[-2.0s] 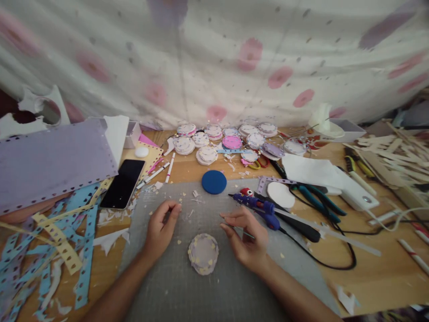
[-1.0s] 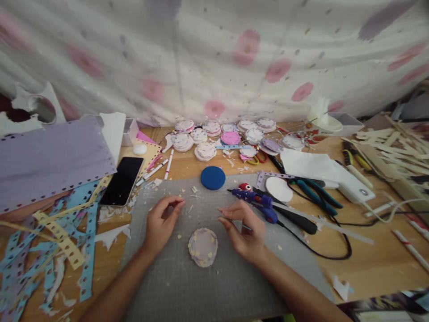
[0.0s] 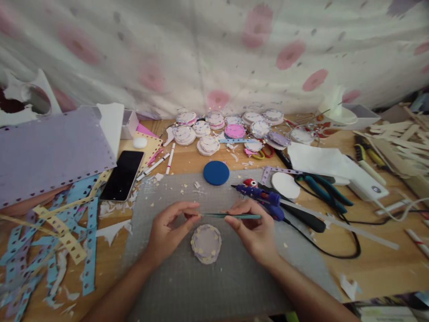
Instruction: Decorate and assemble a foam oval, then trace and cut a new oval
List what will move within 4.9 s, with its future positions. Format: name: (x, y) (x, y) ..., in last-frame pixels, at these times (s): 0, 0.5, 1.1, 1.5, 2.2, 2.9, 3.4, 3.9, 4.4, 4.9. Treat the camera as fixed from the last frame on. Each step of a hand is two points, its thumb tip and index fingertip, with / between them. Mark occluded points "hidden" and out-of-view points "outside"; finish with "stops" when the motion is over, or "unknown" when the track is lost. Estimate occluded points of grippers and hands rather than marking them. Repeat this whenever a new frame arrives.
decorated lilac foam oval: (206, 243) (206, 243) (206, 243) (206, 243) (216, 252) (205, 241) (203, 239) (203, 239) (203, 242) (209, 259)
teal tweezers: (233, 216) (238, 214) (233, 214) (244, 211) (292, 222) (266, 261) (282, 258) (281, 249) (282, 258) (295, 275)
left hand: (198, 216)/(198, 206) (196, 214)/(197, 209) (198, 218)/(198, 208) (214, 259)/(212, 217) (239, 298)/(224, 232) (205, 235)/(211, 226) (181, 213)/(178, 221) (175, 225)/(179, 215) (208, 260)/(204, 225) (216, 287)/(211, 235)
right hand: (226, 216)/(231, 218) (229, 213)/(235, 215) (227, 214)/(232, 216) (237, 210)/(243, 212) (280, 217)/(293, 224) (256, 252)/(257, 265) (264, 250)/(269, 257) (267, 245)/(272, 249) (271, 253)/(277, 257) (280, 268)/(290, 277)

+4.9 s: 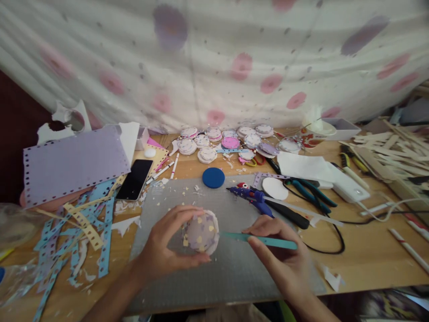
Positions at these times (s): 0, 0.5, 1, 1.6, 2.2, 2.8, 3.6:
decorated lilac foam oval: (201, 233) (199, 229) (196, 224) (199, 224) (200, 233) stops
teal tweezers: (260, 240) (258, 237) (249, 231) (232, 221) (234, 225) (234, 229) (235, 225)
left hand: (207, 257)/(202, 215) (204, 254)/(195, 207) (198, 238)/(196, 206) (199, 233)/(199, 211) (206, 254)/(204, 218) (209, 255)/(205, 219) (200, 256)/(197, 212)
right hand: (251, 236)/(257, 241) (247, 233)/(251, 237) (241, 230)/(243, 232) (225, 213)/(221, 220) (211, 226)/(214, 234) (212, 231)/(213, 239) (214, 224)/(220, 241)

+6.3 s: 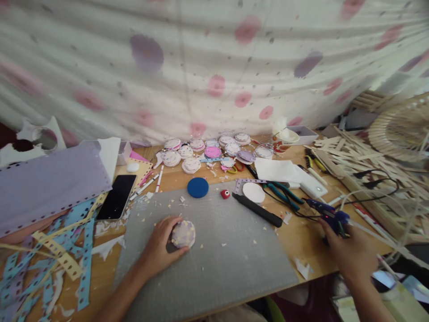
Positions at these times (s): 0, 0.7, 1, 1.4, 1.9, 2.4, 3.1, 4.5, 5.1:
decorated lilac foam oval: (184, 234) (181, 234) (175, 229) (165, 222) (162, 219) (165, 220) (168, 222) stops
teal tweezers: (349, 232) (266, 202) (260, 195) (251, 182) (211, 232) (217, 214) stops
plain white foam oval: (253, 192) (253, 192) (248, 190) (243, 172) (190, 229) stops
small white and pink foam scrap: hidden hidden hidden hidden hidden hidden hidden (184, 194) (183, 215)
left hand: (184, 245)/(182, 221) (181, 245)/(178, 219) (176, 239)/(167, 217) (163, 228)/(156, 213) (159, 225)/(153, 212) (164, 227)/(155, 212) (150, 191)/(153, 184) (185, 192)/(184, 191) (183, 215)/(185, 210)
right hand: (322, 220)/(335, 228) (259, 197)/(260, 194) (243, 190)/(250, 191) (243, 180)/(241, 172) (212, 231)/(204, 219) (230, 220)/(221, 218) (225, 216)/(216, 217) (215, 214)/(205, 212) (252, 209)/(254, 202)

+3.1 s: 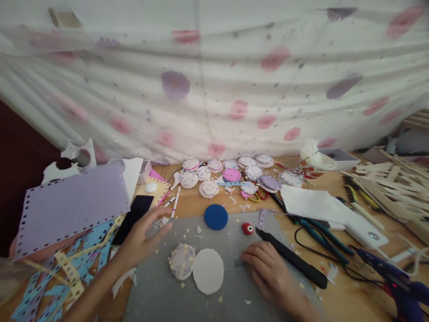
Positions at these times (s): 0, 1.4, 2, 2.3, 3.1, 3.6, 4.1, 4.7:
black utility knife: (292, 258) (292, 258) (285, 252) (298, 246) (237, 260) (229, 266) (221, 283) outside
small white and pink foam scrap: hidden (213, 252) (204, 261) (201, 246) (195, 239) (195, 244) (193, 284) (201, 291)
left hand: (169, 223)/(173, 213) (215, 251)/(212, 245) (205, 262)/(206, 253) (200, 250)/(202, 240) (195, 242)/(193, 235) (194, 251)/(190, 245) (191, 289)/(189, 286) (199, 298)/(203, 296)
right hand: (251, 263)/(241, 261) (240, 258)/(228, 254) (284, 254)/(287, 244) (295, 255)/(292, 252) (238, 269)/(232, 249) (237, 270)/(224, 255) (227, 294)/(220, 279) outside

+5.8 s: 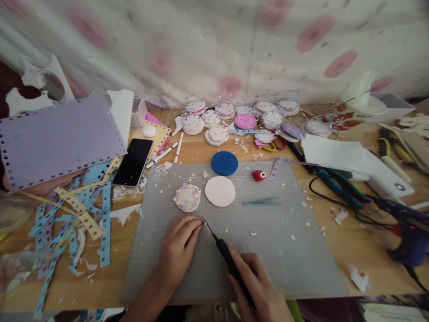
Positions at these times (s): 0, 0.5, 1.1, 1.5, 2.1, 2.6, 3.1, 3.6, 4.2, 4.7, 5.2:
black utility knife: (229, 260) (226, 258) (222, 250) (224, 250) (231, 250) (234, 252) (230, 252) (229, 250) (275, 234) (298, 225) (298, 225)
small white and pink foam scrap: (203, 221) (204, 220) (203, 218) (205, 219) (204, 220) (205, 220) (204, 220) (205, 218) (203, 219) (223, 240) (229, 213)
left hand: (199, 227)/(205, 224) (199, 228)/(205, 225) (198, 229)/(203, 228) (199, 230)/(205, 227) (200, 231)/(207, 227) (201, 230)/(207, 224) (201, 232)/(207, 224) (200, 231)/(208, 224) (200, 224)/(202, 223) (219, 242)/(216, 240) (228, 218)/(229, 216)
right hand: (233, 278)/(228, 244) (232, 276)/(226, 243) (233, 274)/(223, 240) (237, 270)/(222, 238) (242, 266)/(225, 236) (248, 270)/(232, 239) (241, 270)/(228, 239) (241, 269)/(225, 237) (273, 243)/(270, 215) (251, 253)/(253, 253) (232, 218)/(233, 234)

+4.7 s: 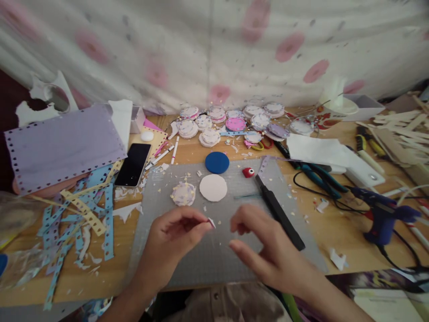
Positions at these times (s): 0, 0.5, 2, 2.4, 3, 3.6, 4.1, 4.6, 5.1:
small white and pink foam scrap: (211, 223) (218, 203) (211, 207) stops
left hand: (208, 224)/(205, 223) (217, 207)/(218, 205) (148, 159)/(128, 151) (147, 159)/(124, 149) (147, 159)/(125, 148) (115, 152)/(123, 153) (124, 158)/(129, 155) (117, 175)/(123, 171) (126, 167)/(130, 159)
right hand: (234, 232)/(236, 233) (221, 207)/(222, 221) (215, 213)/(220, 217) stops

